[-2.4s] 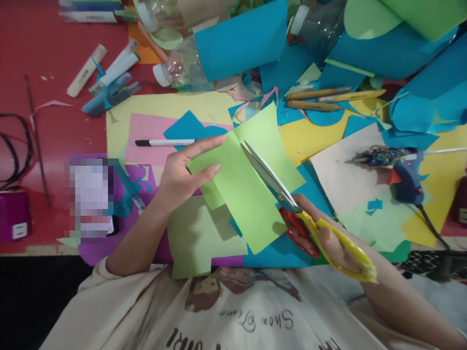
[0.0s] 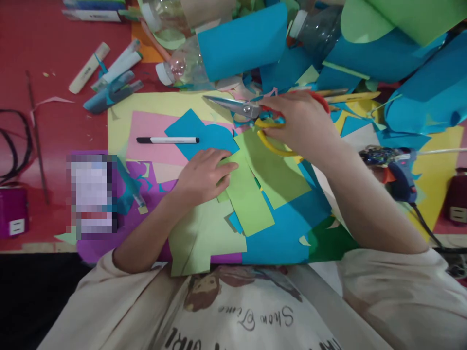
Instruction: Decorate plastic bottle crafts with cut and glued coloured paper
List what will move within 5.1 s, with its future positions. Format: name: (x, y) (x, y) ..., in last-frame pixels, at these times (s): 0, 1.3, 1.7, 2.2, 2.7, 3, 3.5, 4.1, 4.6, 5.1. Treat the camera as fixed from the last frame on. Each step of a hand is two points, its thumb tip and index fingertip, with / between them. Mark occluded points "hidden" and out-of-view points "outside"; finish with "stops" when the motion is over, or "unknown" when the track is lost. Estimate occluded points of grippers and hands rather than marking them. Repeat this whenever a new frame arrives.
scissors with red and yellow handles: (261, 112) (258, 101) stops
wide light green paper sheet: (276, 173) (264, 157) (278, 164) (242, 162) (237, 157) (237, 155) (244, 156) (248, 161) (249, 168) (246, 173)
narrow light green paper strip: (245, 193) (211, 189) (210, 189) (210, 198) stops
left hand: (226, 172)/(234, 168) (220, 161)/(230, 159) (231, 170)/(239, 163) (227, 148)/(205, 105) (224, 150)/(224, 131) (224, 151)/(220, 127) (221, 149)/(232, 140) (236, 171)/(241, 153) (237, 173)/(240, 144) unknown
right hand: (267, 131)/(258, 105) (257, 167)/(257, 147) (272, 149)/(266, 151) (256, 155)/(247, 157) (266, 149)/(260, 129) (260, 179)/(239, 174) (248, 181)/(254, 184) (260, 162)/(275, 138) (257, 165)/(262, 143) (253, 168)/(256, 152)

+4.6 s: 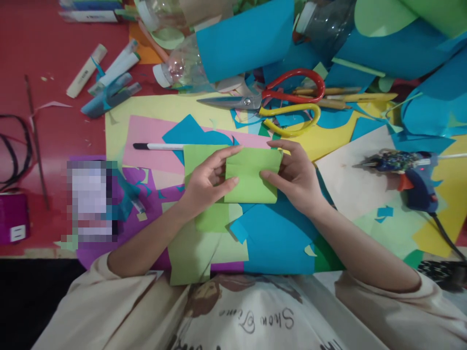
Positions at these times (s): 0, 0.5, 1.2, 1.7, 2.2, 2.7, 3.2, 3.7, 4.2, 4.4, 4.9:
wide light green paper sheet: (252, 175) (249, 180) (250, 184) (249, 184) (249, 184) (250, 184) (249, 184) (248, 199) (248, 210) (246, 212) (252, 180)
right hand: (260, 173)/(267, 148) (257, 175)/(260, 157) (255, 175)/(258, 164) (261, 168)/(263, 162) (261, 166)/(264, 162) (263, 168)/(266, 165) (264, 167)/(266, 166) (255, 179)/(262, 180) (251, 190)/(259, 195) (250, 192)/(258, 198) (266, 167)/(275, 178)

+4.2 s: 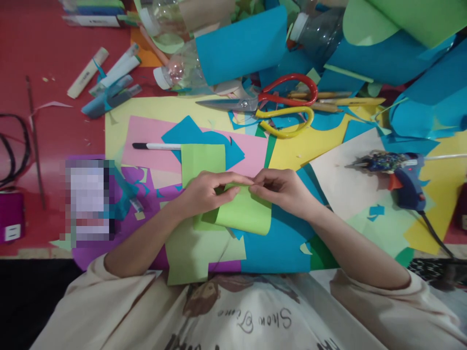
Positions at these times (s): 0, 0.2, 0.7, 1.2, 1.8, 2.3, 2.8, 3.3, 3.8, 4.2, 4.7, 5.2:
wide light green paper sheet: (245, 209) (243, 211) (248, 179) (243, 166) (244, 165) (245, 162) (245, 163) (250, 157) (249, 157) (251, 157) (253, 154) (258, 150)
left hand: (238, 190)/(248, 188) (238, 190)/(246, 192) (243, 191)/(246, 146) (222, 160)/(212, 130) (222, 158)/(208, 143) (224, 161)/(226, 160) (224, 164)/(222, 138) (228, 163)/(232, 165) (227, 164)/(232, 161) (231, 166)/(233, 157) (228, 171)/(236, 151) (234, 180)/(237, 141)
right hand: (248, 189)/(255, 194) (247, 191)/(254, 196) (262, 166)/(271, 177) (258, 168)/(268, 176) (261, 165)/(270, 174) (262, 162)/(271, 171) (266, 162)/(272, 171) (266, 158)/(276, 167) (265, 158)/(274, 168) (266, 156)/(275, 166) (269, 153)/(277, 164) (275, 149)/(282, 160)

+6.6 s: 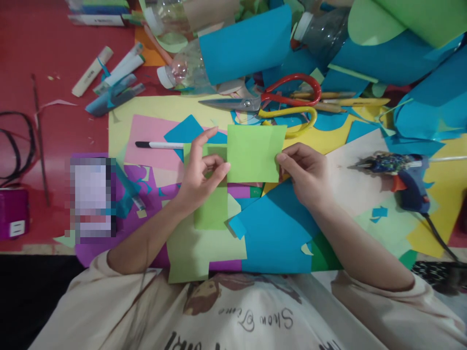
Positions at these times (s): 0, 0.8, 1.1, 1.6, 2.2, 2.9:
wide light green paper sheet: (255, 153) (256, 145) (253, 158) (260, 169) (251, 162) (243, 161)
left hand: (233, 167)/(223, 132) (235, 170)/(226, 133) (228, 161)/(224, 136) (235, 162)/(212, 187) (227, 165)/(229, 163) (238, 176)/(241, 159)
right hand: (277, 156)/(280, 165) (273, 157)/(272, 169) (266, 165)/(272, 175) (269, 159)/(288, 174) (279, 156)/(289, 156) (264, 166)/(261, 154)

